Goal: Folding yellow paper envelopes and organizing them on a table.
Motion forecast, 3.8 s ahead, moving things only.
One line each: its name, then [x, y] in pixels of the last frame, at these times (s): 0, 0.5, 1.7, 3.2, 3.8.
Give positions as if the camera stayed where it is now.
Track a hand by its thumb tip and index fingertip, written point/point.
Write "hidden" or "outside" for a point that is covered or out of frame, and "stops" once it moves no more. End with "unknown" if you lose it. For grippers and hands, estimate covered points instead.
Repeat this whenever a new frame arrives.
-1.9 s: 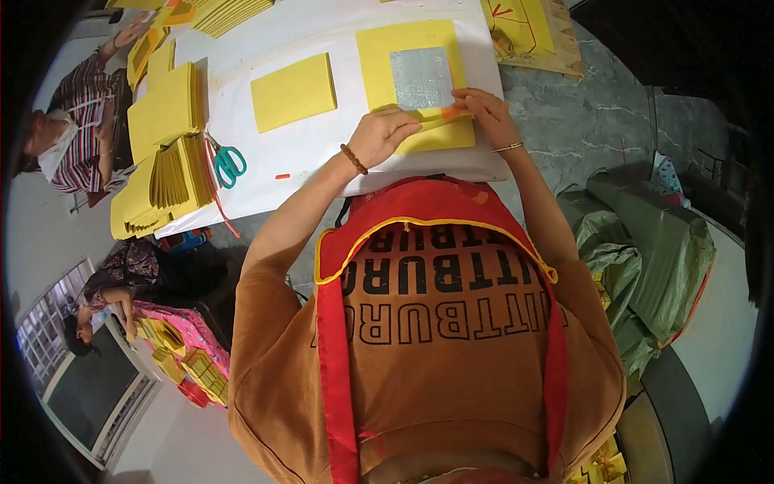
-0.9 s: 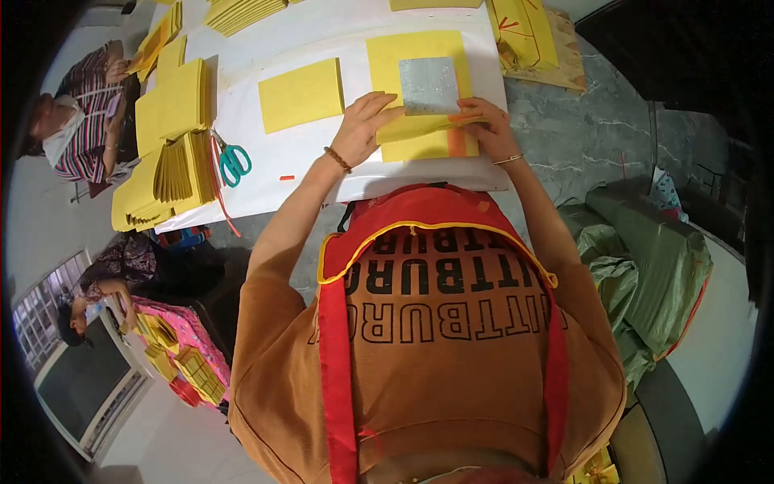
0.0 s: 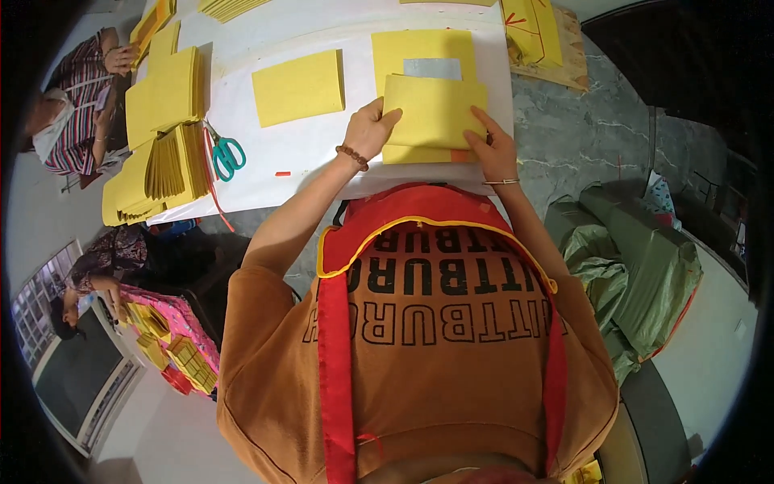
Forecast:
yellow paper with silver foil square: [435, 111] [449, 111] [383, 73] [294, 87] [294, 87]
yellow paper with silver foil square: [423, 53] [423, 53] [423, 53] [423, 53] [427, 85]
left hand: [398, 112]/[395, 118] [439, 127]/[441, 96] [367, 101]/[382, 73] [415, 143]/[416, 115] [420, 132]/[417, 131]
right hand: [466, 134]/[474, 109] [466, 131]/[473, 109] [517, 122]/[513, 109] [462, 124]/[462, 112] [479, 108]/[469, 103]

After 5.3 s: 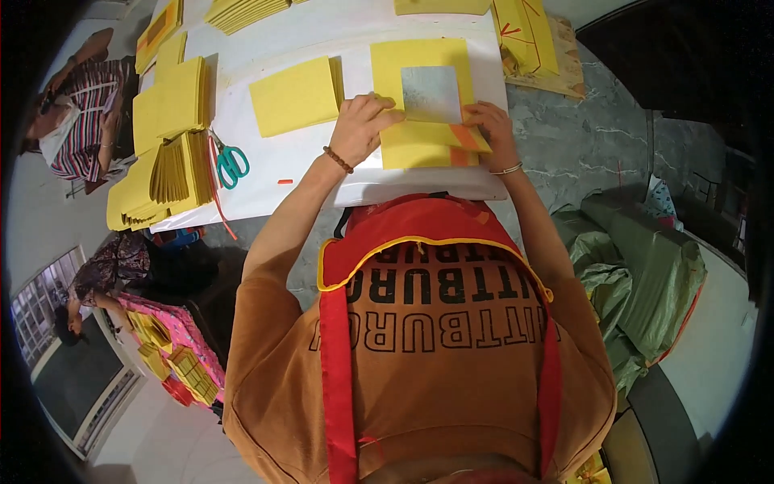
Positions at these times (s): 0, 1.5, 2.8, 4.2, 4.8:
yellow paper with silver foil square: [424, 94] [420, 112] [417, 106] [299, 93] [296, 96]
yellow paper with silver foil square: hidden [417, 61] [417, 61] [417, 61] [421, 97]
left hand: [388, 128]/[401, 114] [382, 123]/[371, 118] [431, 142]/[446, 115] [311, 131]/[320, 87] [428, 161]/[428, 151]
right hand: [469, 137]/[469, 123] [454, 124]/[457, 111] [485, 132]/[484, 108] [467, 123]/[463, 113] [464, 120]/[461, 113]

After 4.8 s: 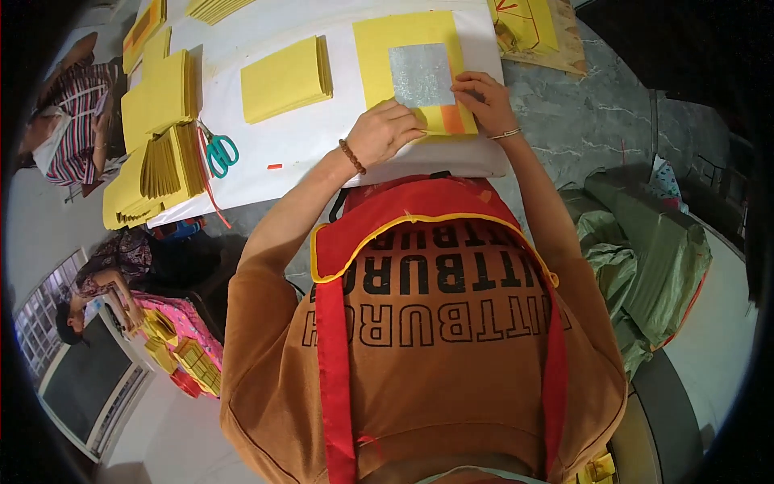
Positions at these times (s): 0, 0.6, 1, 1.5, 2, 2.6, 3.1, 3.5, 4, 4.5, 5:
yellow paper with silver foil square: [411, 73] [411, 68] [410, 66] [419, 94] [420, 88] [420, 86] [419, 85] [420, 87] [419, 84] [298, 49] [286, 80]
left hand: [421, 138]/[420, 128] [414, 122]/[411, 121] [406, 104]/[407, 102] [364, 123]/[386, 105] [378, 97]/[369, 108] [379, 89]/[369, 88] [375, 89]/[365, 67] [440, 116]/[442, 76] [418, 123]/[433, 83] [291, 67]/[305, 32] [295, 108]/[300, 72]
right hand: [459, 95]/[455, 88] [459, 92]/[455, 85] [463, 102]/[458, 90] [470, 117]/[471, 109] [459, 102]/[469, 98] [462, 100]/[474, 90] [462, 99]/[476, 91] [461, 104]/[472, 90] [431, 129]/[440, 92] [487, 107]/[485, 90] [480, 100]/[478, 85]

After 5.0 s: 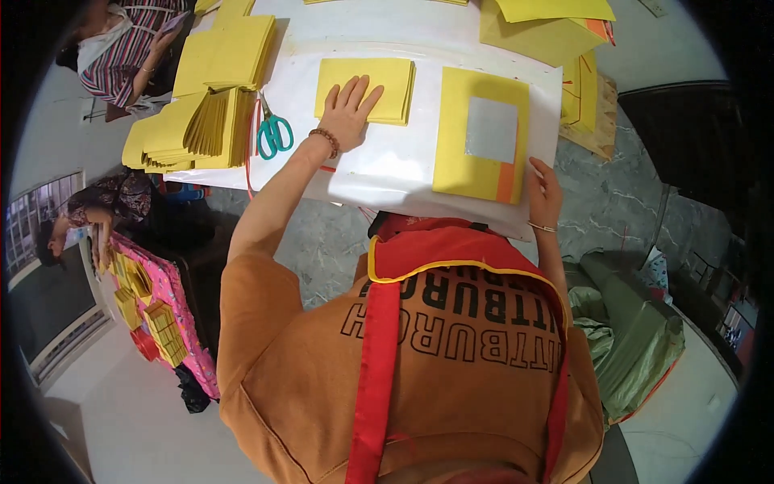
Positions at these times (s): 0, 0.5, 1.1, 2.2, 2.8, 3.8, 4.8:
yellow paper with silver foil square: [481, 133] [481, 133] [479, 124] [481, 128] [482, 149] [487, 146] [489, 137]
left hand: [361, 119]/[379, 88] [409, 124]/[425, 95] [473, 170]/[471, 167] [450, 178]/[471, 143] [439, 173]/[438, 163] [491, 160]/[498, 129] [489, 161]/[505, 141]
right hand: [530, 172]/[531, 158] [504, 167]/[508, 154] [517, 155]/[506, 157] [510, 170]/[510, 153] [510, 188]/[511, 180] [511, 164]/[521, 152] [543, 165]/[536, 152]

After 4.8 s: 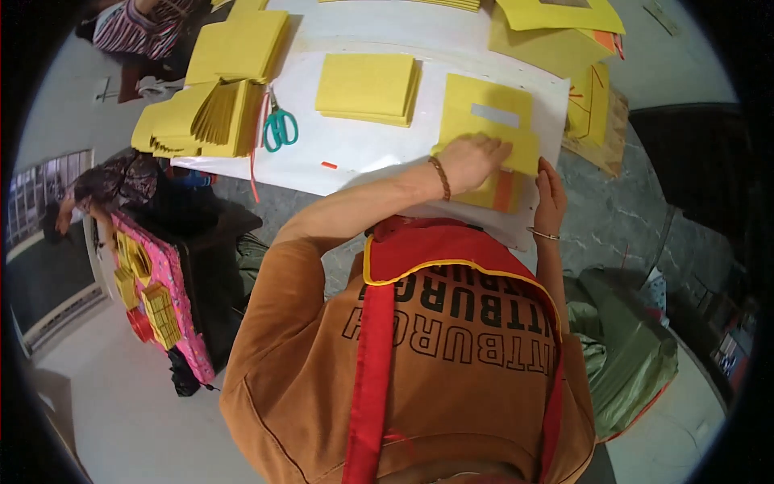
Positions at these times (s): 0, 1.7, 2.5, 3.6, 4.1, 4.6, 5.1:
yellow paper with silver foil square: [490, 142] [362, 72] stops
yellow paper with silver foil square: [489, 99] [483, 131] stops
left hand: [488, 166]/[505, 147] [471, 177]/[469, 172] [468, 167]/[467, 168] [467, 191]/[487, 186] [461, 201]/[486, 188] [461, 201]/[483, 185] [468, 183]/[483, 178]
right hand: [542, 173]/[537, 160] [532, 154]/[519, 148] unknown

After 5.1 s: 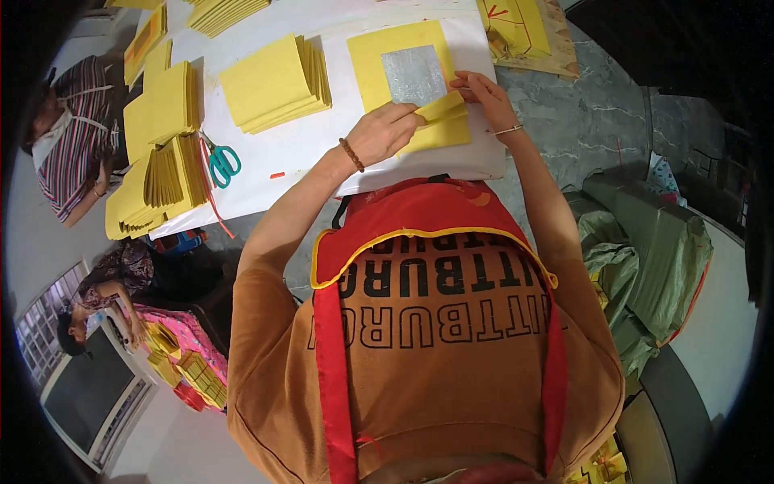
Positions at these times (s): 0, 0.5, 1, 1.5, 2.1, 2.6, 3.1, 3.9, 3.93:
yellow paper with silver foil square: [404, 74] [404, 74] [404, 73] [403, 71] [412, 87] [417, 113] [420, 103] stops
left hand: [413, 135]/[426, 122] [417, 154]/[433, 130] [414, 144]/[426, 127] [409, 126]/[411, 96] [381, 112]/[376, 86] [383, 150]/[392, 141] [385, 117]/[373, 106] [435, 128]/[432, 93] [438, 131]/[436, 92]
right hand: [471, 76]/[456, 76] [477, 75]/[461, 72] [480, 74]/[463, 71] [439, 110]/[443, 81] [447, 99]/[446, 87] [461, 153]/[455, 139] [455, 118]/[469, 89] [449, 116]/[457, 99] [449, 115]/[456, 99]

